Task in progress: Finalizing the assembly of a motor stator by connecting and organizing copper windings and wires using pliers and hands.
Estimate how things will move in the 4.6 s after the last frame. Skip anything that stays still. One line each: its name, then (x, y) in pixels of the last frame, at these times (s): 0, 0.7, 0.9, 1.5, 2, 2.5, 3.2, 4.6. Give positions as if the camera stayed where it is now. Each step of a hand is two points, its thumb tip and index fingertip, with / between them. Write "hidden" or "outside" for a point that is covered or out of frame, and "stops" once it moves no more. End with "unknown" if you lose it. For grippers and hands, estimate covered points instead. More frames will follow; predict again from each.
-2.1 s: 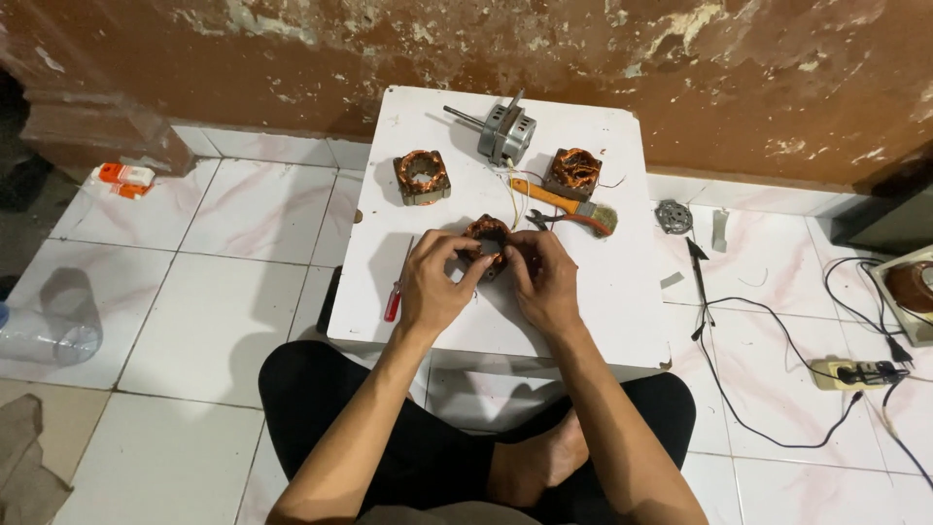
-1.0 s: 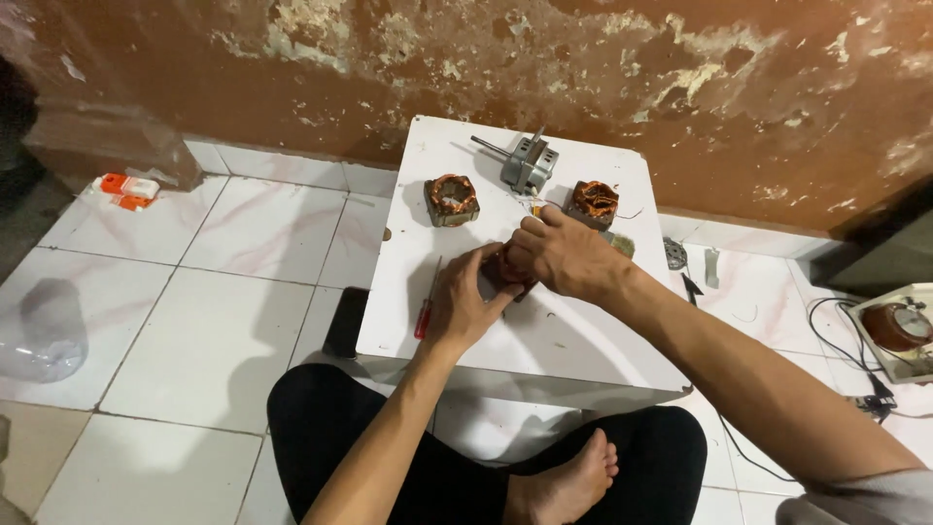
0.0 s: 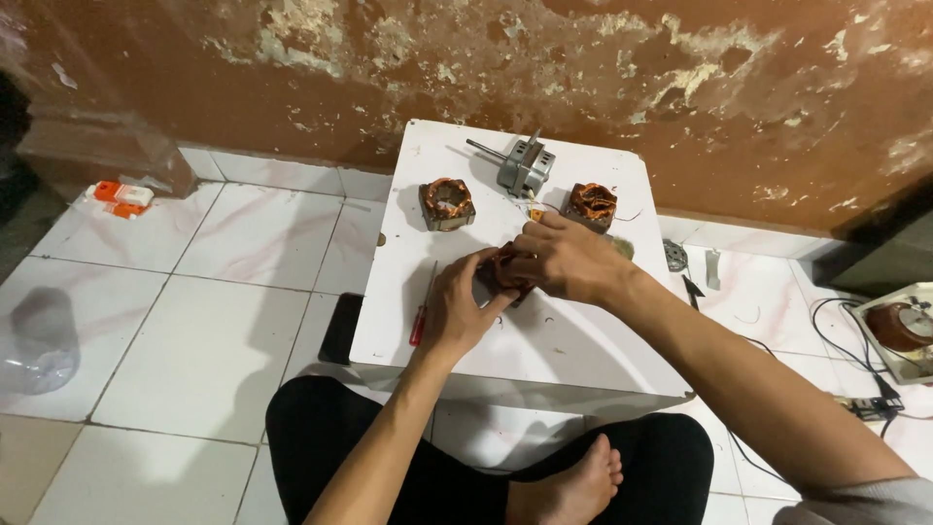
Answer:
copper-wound motor stator: (504, 276) (503, 274) (504, 276) (519, 270) (515, 255) (510, 251) (509, 250) (523, 236)
red-handled cutting pliers: (581, 249) (581, 249) (581, 249) (581, 249) (581, 249) (581, 249) (581, 255) (588, 164)
left hand: (514, 297)/(495, 251) (514, 294)/(496, 251) (516, 296)/(497, 251) (533, 310)/(504, 241) (513, 286)/(491, 238) (498, 280)/(495, 237) (507, 282)/(489, 237) (536, 261)/(526, 208)
right hand: (509, 272)/(521, 269) (525, 273)/(523, 265) (519, 278)/(514, 266) (571, 273)/(582, 251) (571, 281)/(589, 243) (566, 282)/(581, 251) (561, 287)/(579, 256) (601, 169)/(580, 165)

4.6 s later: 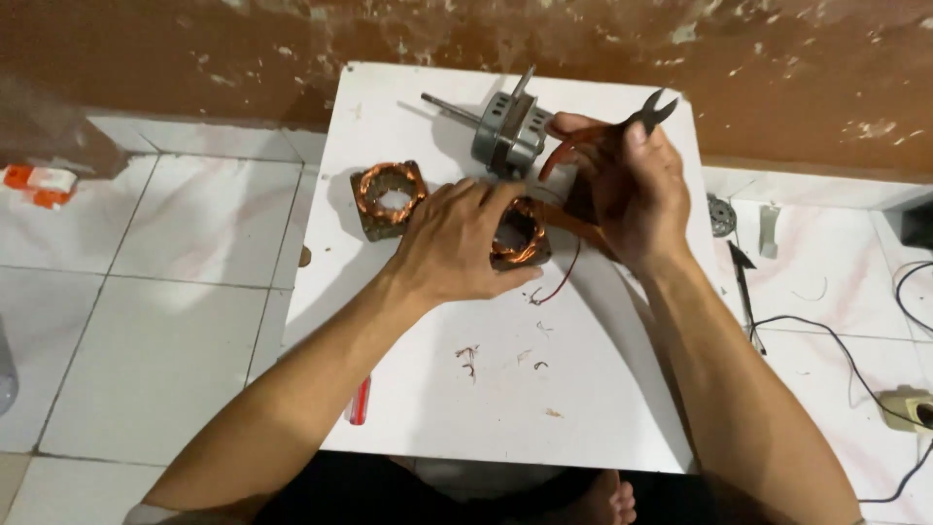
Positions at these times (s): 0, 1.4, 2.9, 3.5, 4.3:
copper-wound motor stator: (515, 233) (511, 213) (519, 212) (514, 211) (504, 204)
red-handled cutting pliers: (615, 131) (584, 188) (576, 182) (571, 182) (568, 190)
left hand: (535, 269)/(518, 189) (515, 252)/(519, 170) (557, 255)/(520, 192) (512, 234)/(518, 182) (470, 223)/(511, 182)
right hand: (638, 128)/(602, 120) (598, 205)/(587, 159) (590, 196)/(572, 160) (581, 189)/(571, 128) (584, 209)/(569, 161)

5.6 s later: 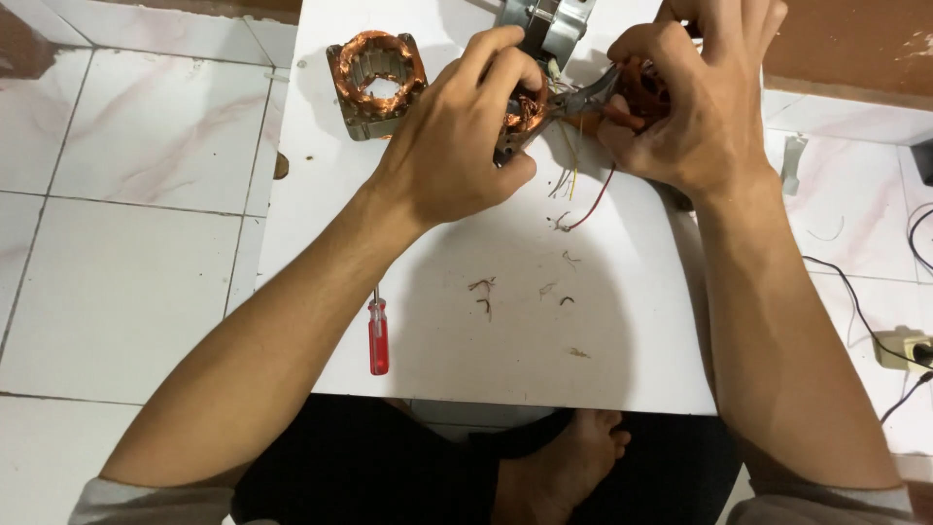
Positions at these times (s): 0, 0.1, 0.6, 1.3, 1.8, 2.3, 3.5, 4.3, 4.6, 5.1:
copper-wound motor stator: (516, 108) (515, 109) (514, 112) (518, 115) (519, 117) (524, 118) (533, 131) (525, 123) (531, 119) (525, 128)
red-handled cutting pliers: (601, 96) (596, 99) (596, 99) (599, 104) (600, 105) (606, 104) (611, 119) (651, 90) (604, 120) (577, 134)
left hand: (513, 144)/(529, 89) (509, 143)/(524, 83) (529, 151)/(529, 95) (523, 153)/(530, 98) (523, 154)/(533, 99) (526, 157)/(534, 92) (522, 178)/(557, 103) (507, 147)/(550, 90) (519, 154)/(546, 70) (512, 147)/(542, 88)
right hand: (611, 116)/(623, 60) (590, 110)/(620, 65) (574, 101)/(616, 67) (587, 101)/(631, 77) (592, 115)/(634, 83) (581, 117)/(627, 78) (601, 121)/(619, 93) (654, 98)/(669, 58) (609, 142)/(591, 95) (583, 160)/(566, 122)

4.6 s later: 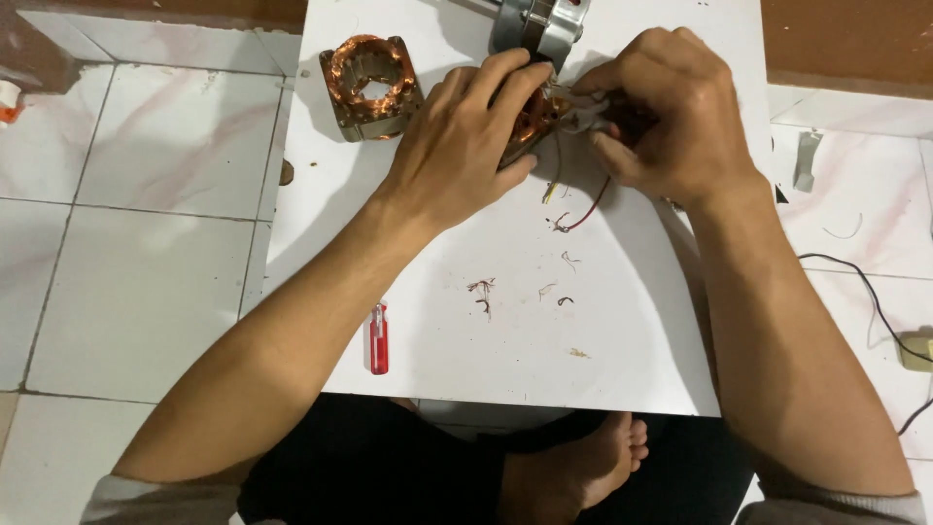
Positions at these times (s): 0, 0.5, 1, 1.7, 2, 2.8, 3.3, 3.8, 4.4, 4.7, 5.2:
red-handled cutting pliers: (601, 115) (572, 130) (566, 126) (567, 130) (574, 128) (588, 121) (587, 137) (564, 140) (552, 169) (575, 147) (576, 160)
left hand: (518, 151)/(541, 68) (512, 145)/(538, 86) (506, 145)/(538, 92) (508, 146)/(537, 99) (517, 151)/(547, 91) (518, 144)/(540, 96) (517, 149)/(549, 78) (502, 128)/(553, 78) (540, 118)/(552, 77) (522, 124)/(549, 67) (484, 152)/(525, 71)
right hand: (606, 137)/(587, 91) (581, 155)/(562, 119) (582, 153)/(562, 122) (581, 158)/(563, 119) (569, 152)/(568, 117) (579, 148)/(562, 121) (586, 156)/(569, 129) (576, 159)/(559, 128) (556, 181)/(545, 169) (575, 167)/(558, 159) (573, 189)/(559, 139)

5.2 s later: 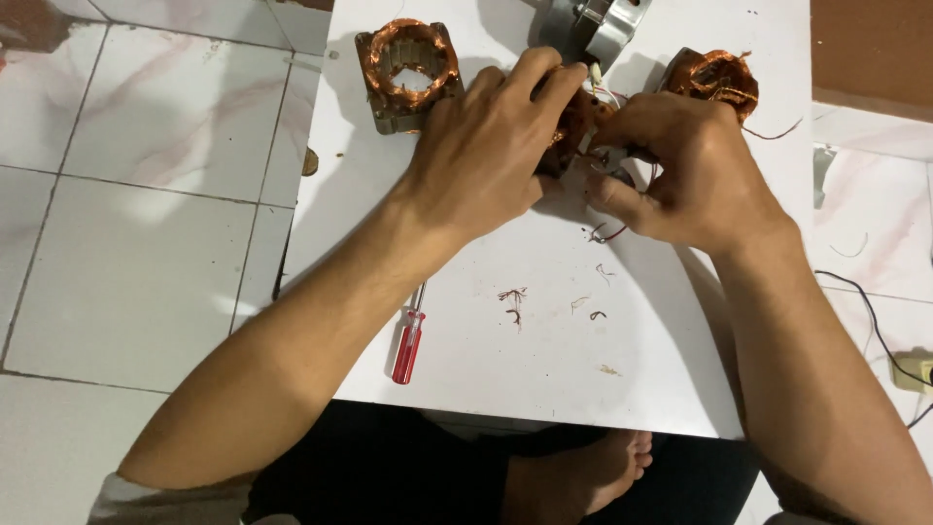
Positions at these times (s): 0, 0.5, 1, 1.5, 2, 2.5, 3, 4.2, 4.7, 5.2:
red-handled cutting pliers: (620, 165) (601, 171) (623, 145) (651, 144) (606, 180) (622, 206) stops
left hand: (517, 149)/(574, 67) (510, 139)/(548, 80) (513, 138)/(547, 83) (574, 153)/(572, 124) (585, 147)/(582, 135) (589, 134)/(580, 133) (576, 116)/(572, 115) (579, 132)/(568, 128) (580, 131)/(569, 125) (582, 143)/(580, 134)
right hand: (611, 194)/(601, 141) (596, 186)/(588, 161) (618, 171)/(601, 114) (645, 152)/(665, 132) (582, 196)/(597, 160) (600, 154)/(615, 135) (586, 114)/(583, 116) (585, 135)/(581, 141) stops

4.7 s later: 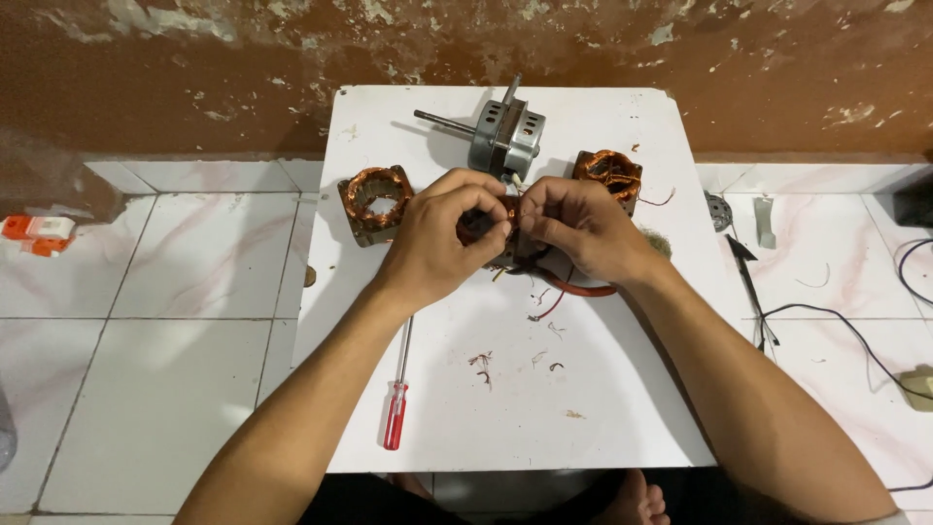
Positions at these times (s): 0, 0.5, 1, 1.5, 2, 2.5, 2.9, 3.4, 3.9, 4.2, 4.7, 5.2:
left hand: (506, 228)/(499, 225) (512, 236)/(510, 229) (503, 252)/(509, 241) stops
right hand: (522, 227)/(520, 229) (519, 225)/(518, 229) (528, 225)/(528, 226) (537, 241)/(531, 214) (545, 235)/(536, 229) (535, 217)/(548, 241) (541, 242)/(526, 229) (532, 234)/(535, 239) (538, 246)/(539, 228) (543, 234)/(539, 228) (536, 221)/(557, 237) (539, 229)/(531, 225)

